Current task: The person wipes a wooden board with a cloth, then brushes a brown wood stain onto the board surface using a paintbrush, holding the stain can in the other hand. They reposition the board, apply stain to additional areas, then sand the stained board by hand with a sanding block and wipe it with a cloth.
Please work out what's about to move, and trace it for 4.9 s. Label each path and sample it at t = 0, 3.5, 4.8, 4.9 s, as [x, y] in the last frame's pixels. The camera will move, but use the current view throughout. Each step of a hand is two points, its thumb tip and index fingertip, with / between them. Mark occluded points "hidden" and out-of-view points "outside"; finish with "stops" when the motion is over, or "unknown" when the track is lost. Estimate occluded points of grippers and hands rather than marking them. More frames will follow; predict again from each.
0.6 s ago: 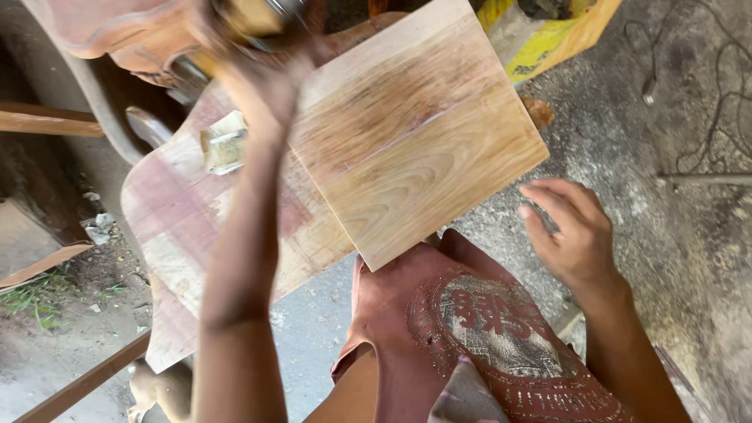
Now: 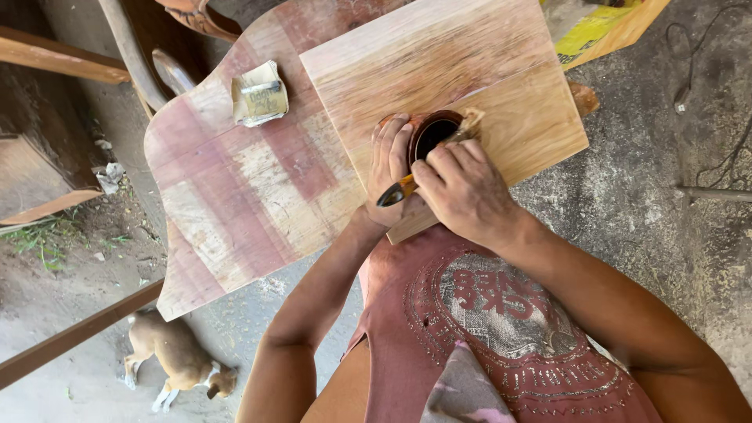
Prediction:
open can of brown wood stain: [428, 139] [391, 141] [356, 154] [345, 164]
paintbrush with yellow handle: [428, 160] [463, 95] [522, 86] [492, 85]
left hand: [429, 166]/[404, 125] [359, 148]/[296, 107] [383, 179]/[321, 144] [371, 187]/[306, 155]
right hand: [419, 184]/[420, 165] [460, 112]/[461, 104] [516, 82]/[525, 78] [479, 87]/[483, 85]

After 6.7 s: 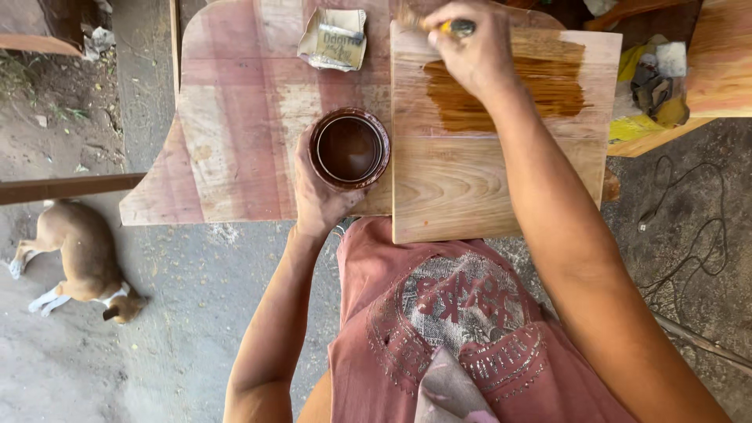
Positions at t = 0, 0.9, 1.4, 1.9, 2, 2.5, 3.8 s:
paintbrush with yellow handle: [435, 25] [427, 126] [542, 64] [560, 39] [619, 47] [608, 47] [621, 107]
left hand: [373, 181]/[310, 125] [364, 182]/[304, 129] [370, 193]/[305, 133] [374, 192]/[316, 137] [375, 191]/[315, 137] [386, 195]/[320, 136] [387, 198]/[320, 140]
right hand: [439, 39]/[438, 32] [422, 117]/[418, 116] [511, 51]/[513, 50] [569, 18]/[597, 14] [601, 20]/[625, 20] [606, 45]/[608, 45] [601, 98]/[601, 104]

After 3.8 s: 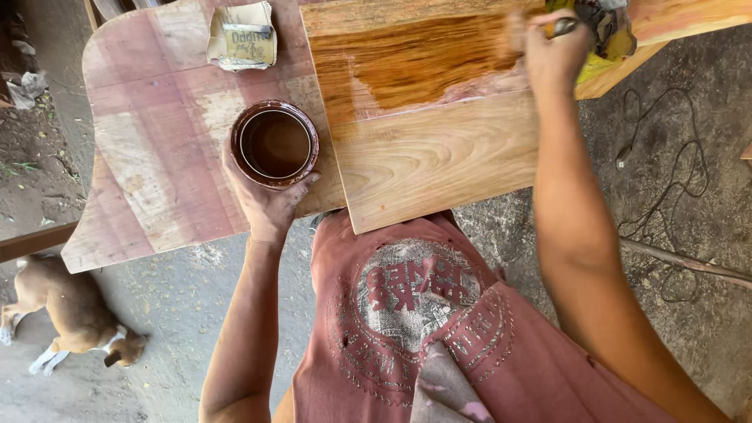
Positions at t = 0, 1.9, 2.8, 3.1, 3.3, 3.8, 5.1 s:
open can of brown wood stain: [275, 145] [261, 164] [246, 191] [296, 200] [335, 219] [361, 214] [266, 229]
paintbrush with yellow handle: [541, 29] hidden [371, 173] [378, 218] [359, 237] [448, 221] [476, 143]
left hand: [320, 178]/[230, 133] [311, 186]/[218, 158] [285, 212]/[194, 184] [321, 224]/[252, 193] [359, 236]/[305, 209] [371, 236]/[326, 203] [303, 254]/[225, 219]

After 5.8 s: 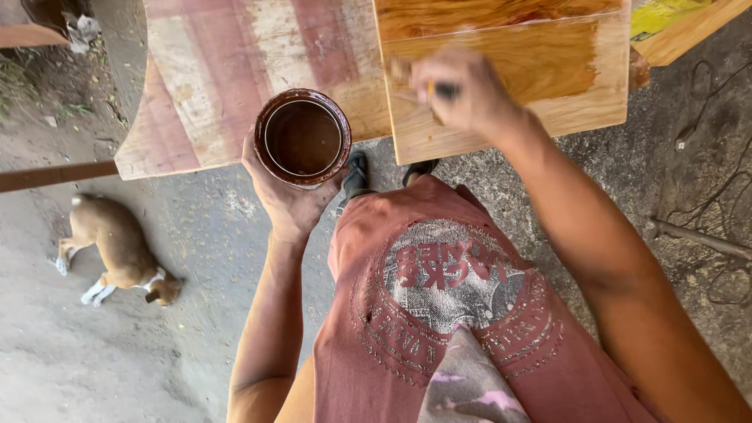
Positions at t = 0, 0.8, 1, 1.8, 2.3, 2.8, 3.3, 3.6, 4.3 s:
open can of brown wood stain: [302, 137] [306, 138] [305, 135] [322, 123] [319, 121] [327, 118] [347, 104] [353, 104] [348, 99]
paintbrush with yellow handle: [423, 82] [431, 161] [475, 173] [484, 110] [445, 81] [412, 45] [491, 60] [609, 66] [539, 140]
left hand: [344, 167]/[258, 126] [346, 170]/[264, 123] [344, 169]/[266, 122] [355, 162]/[284, 105] [357, 161]/[284, 102] [363, 155]/[288, 101] [383, 141]/[306, 88] [388, 146]/[313, 88] [381, 142]/[309, 81]
right hand: [425, 84]/[425, 77] [437, 171]/[443, 161] [454, 165]/[459, 159] [454, 114]/[459, 114] [451, 68]/[456, 74] [438, 32]/[445, 35] [518, 49]/[522, 49] [591, 70]/[590, 73] [524, 140]/[526, 139]

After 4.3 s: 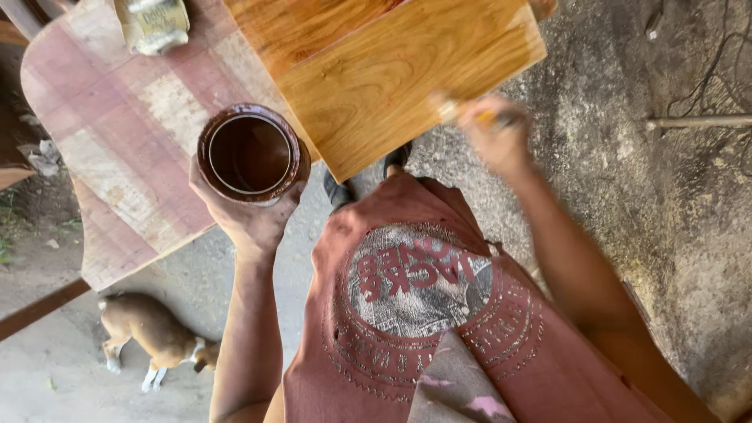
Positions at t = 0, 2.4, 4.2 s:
open can of brown wood stain: [251, 155] [438, 104] [376, 182]
paintbrush with yellow handle: [472, 114] hidden outside
left hand: [303, 184]/[206, 152] [449, 134]/[346, 160] [395, 183]/[314, 229]

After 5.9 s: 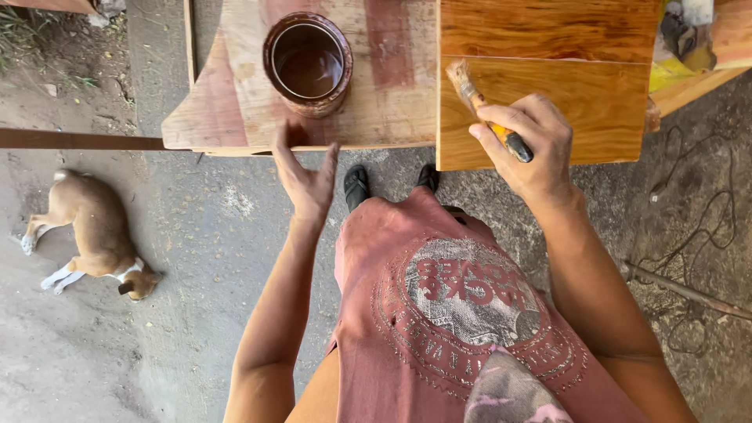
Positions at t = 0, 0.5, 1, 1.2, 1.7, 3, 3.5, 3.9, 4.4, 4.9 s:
paintbrush with yellow handle: [486, 112] [313, 61] [315, 74] [315, 74] [354, 81] [483, 207] [423, 218] [438, 220] [512, 213] [560, 210]
left hand: [336, 146]/[283, 119] [399, 179]/[384, 160] [422, 164]/[415, 153] [415, 168]/[410, 159] [365, 181]/[354, 166] [387, 143]/[415, 107] stops
right hand: [471, 126]/[480, 110] [327, 98]/[320, 85] [471, 169]/[475, 145] [405, 151]/[393, 129] [360, 101]/[364, 92] [488, 212]/[488, 211] [429, 212]/[425, 209] [418, 216]/[413, 214] [498, 206]/[491, 204] [556, 204]/[553, 204]

